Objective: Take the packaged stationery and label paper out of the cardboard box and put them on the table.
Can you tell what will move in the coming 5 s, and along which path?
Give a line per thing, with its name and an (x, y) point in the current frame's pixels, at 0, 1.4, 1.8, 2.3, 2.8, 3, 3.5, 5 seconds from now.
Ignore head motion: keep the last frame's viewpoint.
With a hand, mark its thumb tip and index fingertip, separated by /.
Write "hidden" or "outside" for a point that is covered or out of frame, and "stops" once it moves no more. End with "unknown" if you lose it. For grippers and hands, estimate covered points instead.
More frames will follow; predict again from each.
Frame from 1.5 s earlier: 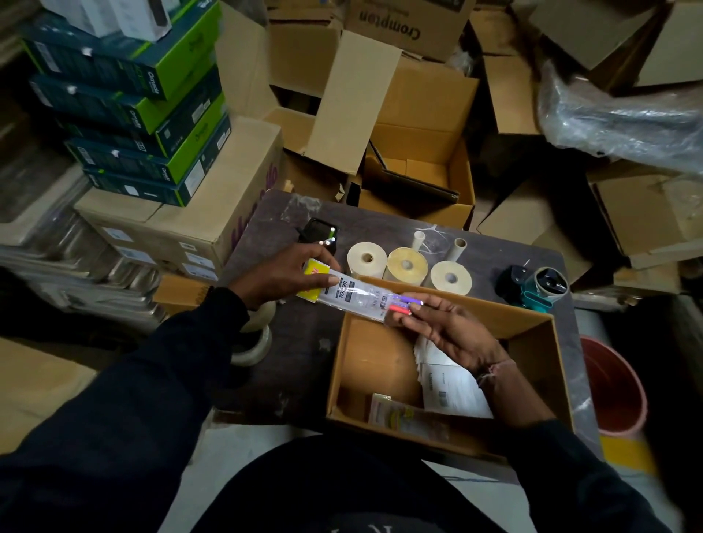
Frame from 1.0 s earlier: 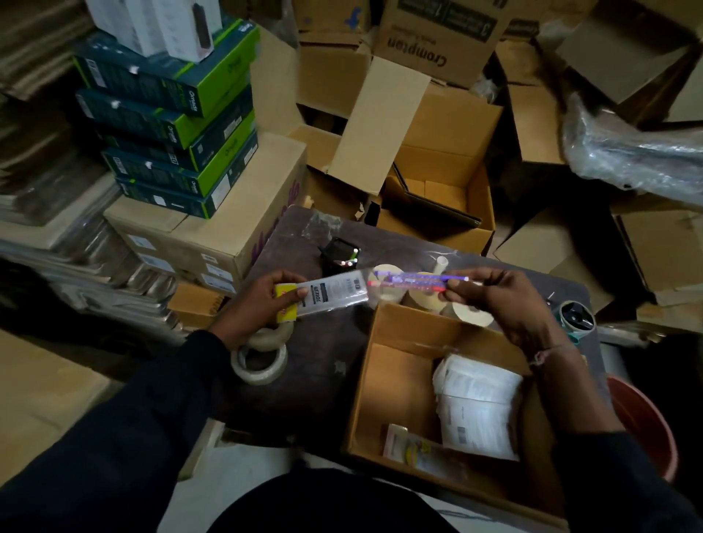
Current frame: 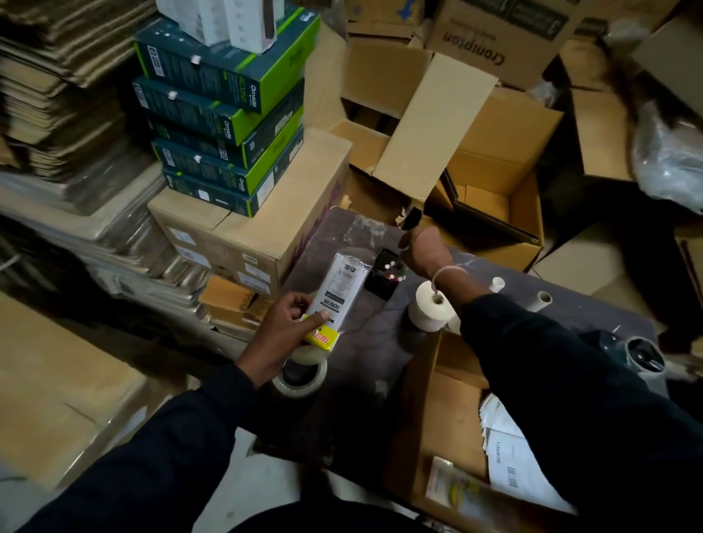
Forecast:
clear pen packet with yellow header: (336, 299) (435, 475) (507, 429) outside outside outside outside hidden
clear packet with colourful print: (470, 497) hidden (516, 479) (694, 411) outside outside outside hidden
left hand: (330, 315)/(317, 307) (471, 437)/(479, 409) (560, 367)/(537, 357) (683, 426)/(673, 410) outside outside outside outside
right hand: (409, 247)/(406, 245) (472, 492)/(472, 455) (531, 469)/(520, 449) outside outside outside outside outside

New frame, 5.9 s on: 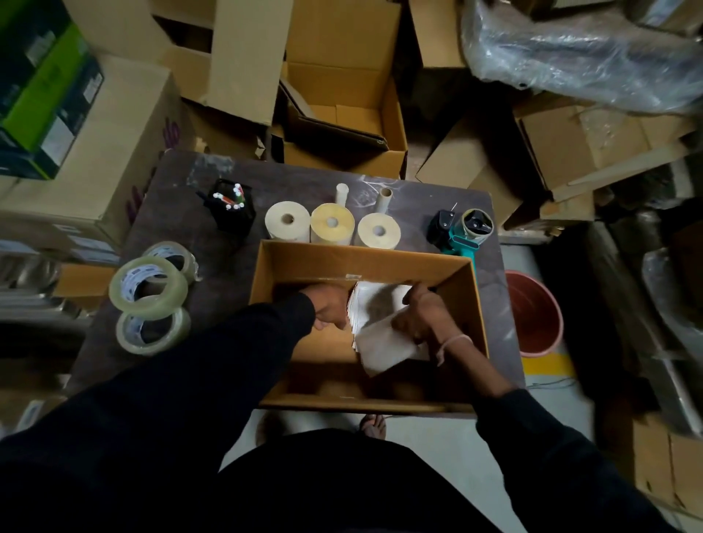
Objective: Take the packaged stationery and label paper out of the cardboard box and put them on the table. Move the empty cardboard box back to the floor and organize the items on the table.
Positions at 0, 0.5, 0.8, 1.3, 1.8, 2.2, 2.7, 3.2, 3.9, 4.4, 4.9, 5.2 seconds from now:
stack of white printed labels: (384, 326) (375, 330) (369, 333) (358, 337) (343, 290) (289, 243) (214, 233) (223, 256) (248, 268) (254, 280) (255, 291) (248, 298)
open brown cardboard box: (368, 327) (368, 327) (368, 327) (368, 327) (368, 327) (368, 327) (378, 331) (430, 346) (443, 335) stops

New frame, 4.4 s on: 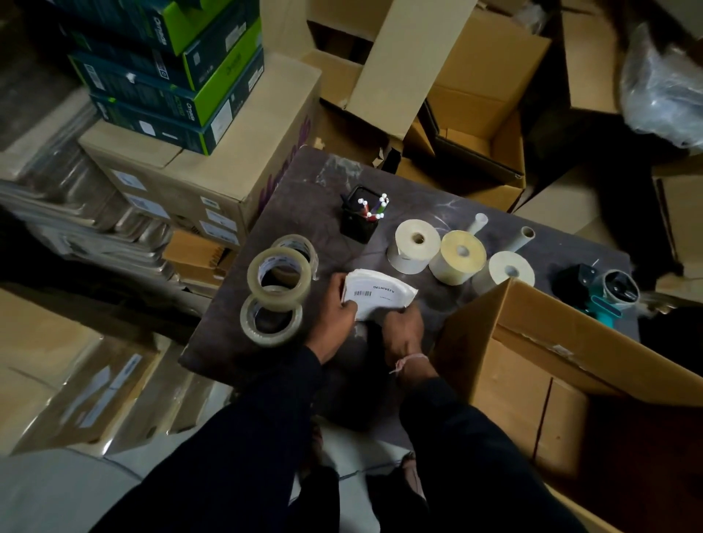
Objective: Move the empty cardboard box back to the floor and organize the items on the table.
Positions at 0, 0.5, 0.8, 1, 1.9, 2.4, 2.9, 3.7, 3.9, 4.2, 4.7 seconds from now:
stack of white printed labels: (377, 295) (370, 304) (362, 310) (360, 310) (342, 295) stops
open brown cardboard box: (571, 407) (571, 407) (571, 407) (571, 407) (571, 407) (546, 405) (524, 402) (488, 398) stops
small white tube core: (478, 224) (478, 224) (478, 224) (478, 224) (478, 224) (478, 224) (478, 224) (466, 229) (457, 229) (455, 234) (562, 251)
small brown cardboard tube core: (521, 238) (521, 238) (521, 238) (521, 238) (521, 238) (521, 238) (521, 238) (521, 241) (511, 240) (506, 237) (651, 254)
left hand: (349, 310)/(353, 283) (346, 316)/(346, 300) (338, 312)/(340, 304) (339, 310)/(341, 291) (420, 294)/(425, 283) (504, 324)/(510, 305) (499, 340)/(481, 315) (504, 236)/(503, 221) (487, 228)/(490, 211) (484, 219)/(486, 209) (640, 233)/(637, 220)
right hand: (381, 312)/(385, 298) (382, 318)/(388, 311) (369, 325)/(372, 319) (361, 321)/(374, 317) (466, 258)/(467, 251) outside outside (554, 248)/(554, 235) (524, 235)/(525, 216) (527, 225)/(524, 216) outside

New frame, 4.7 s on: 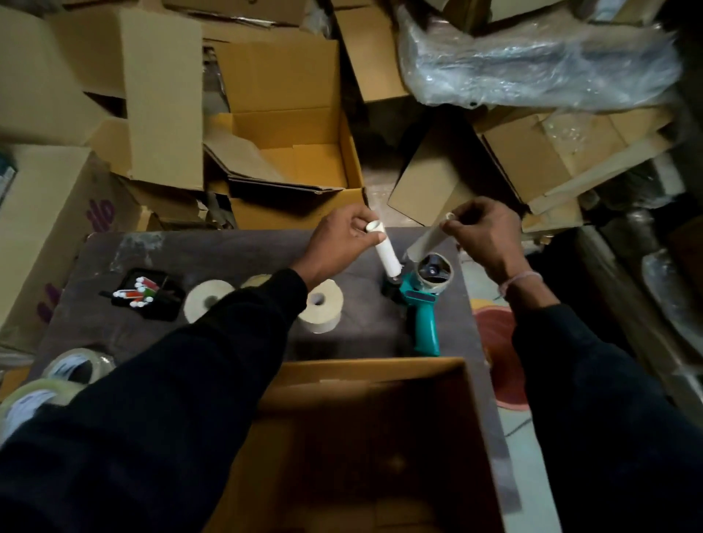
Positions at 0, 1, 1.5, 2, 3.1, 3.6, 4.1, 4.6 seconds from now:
open brown cardboard box: (357, 451) (357, 451) (357, 451) (357, 451) (357, 451) (357, 451) (357, 451) (334, 416)
small white tube core: (384, 249) (469, 355) stops
small brown cardboard tube core: (431, 238) (495, 380) (495, 380) hidden hidden hidden hidden hidden
used-up tape roll core: (434, 273) (434, 273) (426, 271) (413, 273) (421, 263) (484, 316) (466, 356) (466, 356)
left hand: (381, 238)/(375, 226) (476, 298)/(441, 270) (440, 314)/(391, 253) (434, 307)/(392, 253) (435, 314)/(391, 256) (473, 310)/(458, 275) (497, 326)/(479, 299) (409, 369)/(396, 353)
right hand: (445, 221)/(453, 218) (531, 296)/(530, 286) (450, 291)/(437, 250) (441, 295)/(422, 256) (453, 281)/(439, 243) (511, 318)/(514, 318) (530, 326)/(526, 335) (482, 343)/(481, 348)

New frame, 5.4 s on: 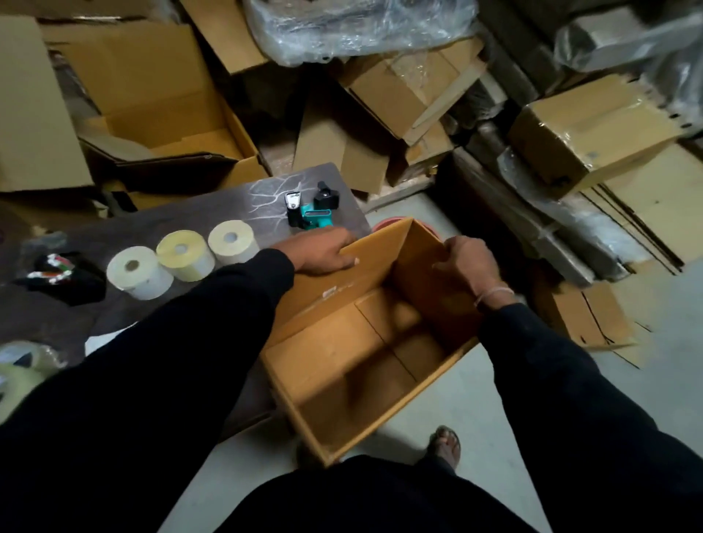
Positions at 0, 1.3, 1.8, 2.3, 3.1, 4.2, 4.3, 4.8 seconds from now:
open brown cardboard box: (368, 335) (510, 354) (471, 358) (441, 349) (428, 362) stops
left hand: (360, 259)/(358, 250) (482, 322)/(485, 309) (453, 326)/(456, 320) (437, 326)/(429, 326) (473, 331)/(469, 317) (384, 321)/(370, 307) (368, 318)/(353, 304) (277, 289)/(269, 256)
right hand: (432, 266)/(443, 253) (582, 358)/(588, 357) unknown

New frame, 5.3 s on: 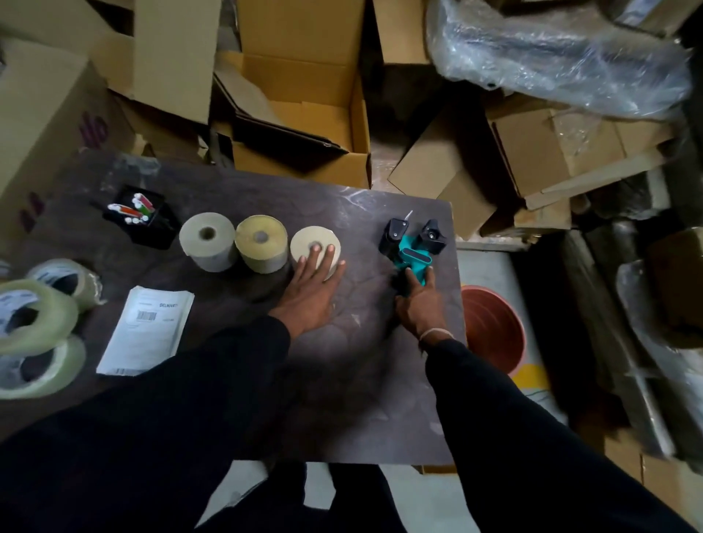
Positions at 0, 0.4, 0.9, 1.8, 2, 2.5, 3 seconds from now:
white label roll with brown core: (209, 241) (207, 235) (219, 227) (227, 219) stops
yellowish label roll: (261, 243) (263, 242) (269, 232) (276, 224) stops
white label roll: (315, 249) (309, 247) (319, 241) (322, 235) stops
black pen holder: (144, 218) (144, 218) (144, 218) (144, 218) (144, 218) (142, 213) (141, 203)
left hand: (333, 300)/(341, 258) (257, 276)/(244, 217) (247, 254)/(250, 218) (189, 299)/(185, 289) (146, 290)/(137, 277) (159, 232)/(99, 211) (159, 226)/(107, 212)
right hand: (400, 298)/(407, 271) (282, 268)/(302, 223) (277, 248)/(288, 219) (240, 294)/(249, 269) (192, 303)/(209, 282) (146, 320)/(187, 299) (151, 315)/(187, 293)

